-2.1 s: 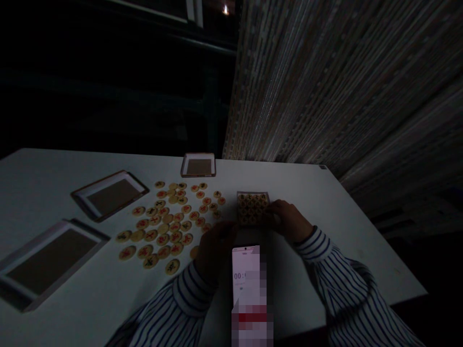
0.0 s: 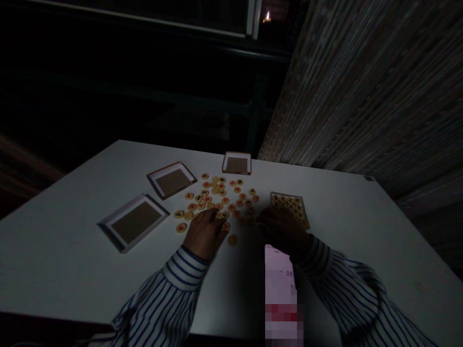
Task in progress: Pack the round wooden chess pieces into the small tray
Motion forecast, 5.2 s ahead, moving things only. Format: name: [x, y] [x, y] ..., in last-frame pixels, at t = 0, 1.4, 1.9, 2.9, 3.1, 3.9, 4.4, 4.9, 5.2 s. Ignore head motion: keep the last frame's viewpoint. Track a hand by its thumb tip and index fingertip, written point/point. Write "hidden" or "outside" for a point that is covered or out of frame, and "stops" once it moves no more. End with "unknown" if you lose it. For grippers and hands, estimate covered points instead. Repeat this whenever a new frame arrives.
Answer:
round wooden chess piece with red character: [226, 227] [272, 222] [287, 220] [282, 218] [282, 217] [283, 218] [283, 218] hidden hidden
left hand: [227, 228]/[227, 222] [273, 224]/[270, 221] [287, 223]/[288, 223] [273, 218]/[274, 217] [273, 218]/[273, 218] [272, 218]/[274, 219] [270, 222]/[271, 219] [234, 216]/[239, 210] [235, 217]/[240, 210]
right hand: [261, 228]/[255, 224] [290, 230]/[282, 225] [291, 235]/[287, 222] [288, 220]/[286, 216] [287, 221]/[286, 218] [288, 223]/[288, 221] [287, 223]/[287, 218] [278, 220]/[275, 213] [277, 222]/[273, 213]

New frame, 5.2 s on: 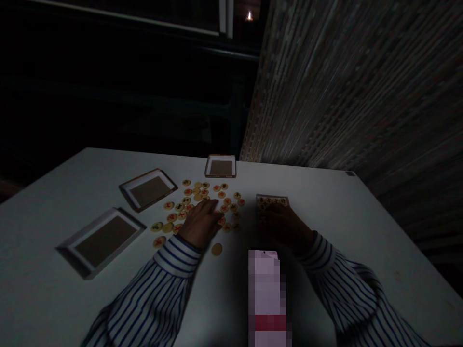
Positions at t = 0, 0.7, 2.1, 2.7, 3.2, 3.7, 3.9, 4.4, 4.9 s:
round wooden chess piece with red character: [221, 221] [223, 216] [261, 220] [264, 219] [264, 219] [262, 218] [262, 218] [262, 219] hidden
left hand: [219, 225]/[224, 217] [224, 218]/[228, 211] [262, 228]/[260, 218] [264, 223]/[268, 216] [255, 223]/[255, 215] [253, 222]/[255, 217] [253, 222]/[254, 216] stops

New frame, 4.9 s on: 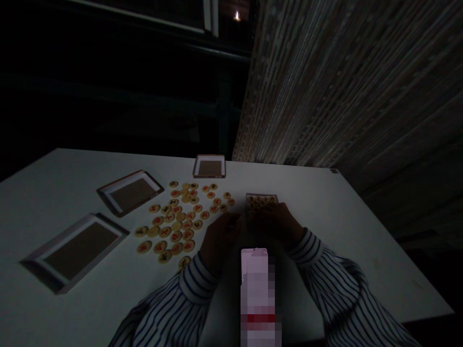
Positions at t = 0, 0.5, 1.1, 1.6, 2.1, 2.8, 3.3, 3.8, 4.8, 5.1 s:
round wooden chess piece with red character: [160, 247] [160, 247] [160, 247] [160, 247] [160, 247] [160, 247] [161, 250] [161, 248] [209, 236] [229, 237]
left hand: [240, 222]/[241, 216] [196, 245]/[197, 234] [156, 251]/[155, 247] [143, 253]/[147, 250] [104, 269]/[107, 266] [144, 261]/[147, 247] [157, 257]/[158, 247] [157, 255]/[158, 244] [204, 250]/[206, 240] [226, 239]/[229, 237]
right hand: [257, 222]/[255, 216] [259, 245]/[254, 245] [250, 257]/[244, 259] [248, 259]/[241, 258] [239, 265]/[233, 263] [203, 252]/[199, 249] [171, 251]/[173, 247] [164, 258]/[166, 251] [215, 242]/[205, 242] [238, 242]/[227, 239]

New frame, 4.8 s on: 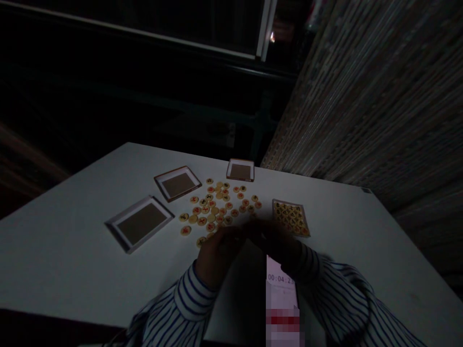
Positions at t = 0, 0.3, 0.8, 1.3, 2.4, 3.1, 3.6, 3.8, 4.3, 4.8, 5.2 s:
round wooden chess piece with red character: [245, 228] [262, 233] [278, 225] [283, 214] hidden hidden hidden hidden hidden hidden hidden
left hand: [240, 240]/[240, 232] [259, 234]/[260, 234] [276, 227]/[275, 226] [277, 218]/[277, 216] [272, 227]/[278, 228] [272, 227]/[278, 228] [273, 232]/[280, 225] [273, 234]/[280, 221] [278, 235]/[280, 220] [272, 235]/[274, 235] [276, 237]/[277, 239]
right hand: [249, 235]/[240, 233] [268, 239]/[258, 235] [279, 234]/[274, 225] [290, 220]/[285, 210] [279, 222]/[278, 219] stops

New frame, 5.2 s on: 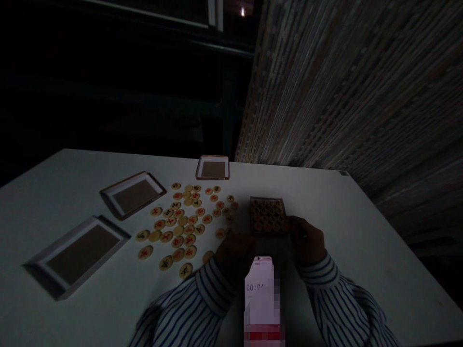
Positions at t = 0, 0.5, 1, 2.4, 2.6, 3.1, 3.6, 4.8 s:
round wooden chess piece with red character: [221, 233] [221, 233] [221, 233] [221, 233] [221, 233] [220, 232] [219, 231] [247, 228]
left hand: [253, 243]/[255, 244] [255, 246]/[256, 242] [257, 249]/[259, 245] [252, 247]/[255, 245] [253, 250]/[257, 247] [217, 239]/[219, 233] [215, 237]/[219, 234] [246, 236]/[249, 231]
right hand: [290, 226]/[286, 219] [269, 223]/[263, 215] [259, 224]/[254, 215] [283, 222]/[279, 214] [283, 223]/[278, 217] [244, 232]/[239, 226] [225, 235]/[226, 232] [252, 230]/[248, 227]

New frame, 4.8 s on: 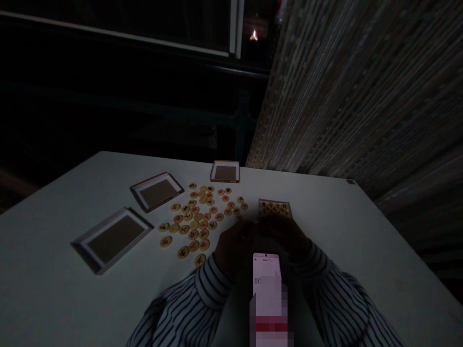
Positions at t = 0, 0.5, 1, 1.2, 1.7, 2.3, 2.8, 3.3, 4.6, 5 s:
round wooden chess piece with red character: [257, 224] [271, 219] [273, 213] [274, 211] [278, 213] [274, 216] [273, 216] [273, 216] hidden hidden
left hand: [256, 230]/[258, 227] [270, 218]/[270, 219] [268, 216]/[272, 214] [270, 214]/[272, 214] [256, 213]/[255, 207] [259, 217]/[259, 212] stops
right hand: [261, 226]/[257, 224] [277, 220]/[272, 218] [277, 221]/[271, 213] [274, 221]/[269, 211] [282, 218]/[276, 207] [277, 223]/[273, 214] [275, 225]/[272, 218] [276, 224]/[273, 219] unknown

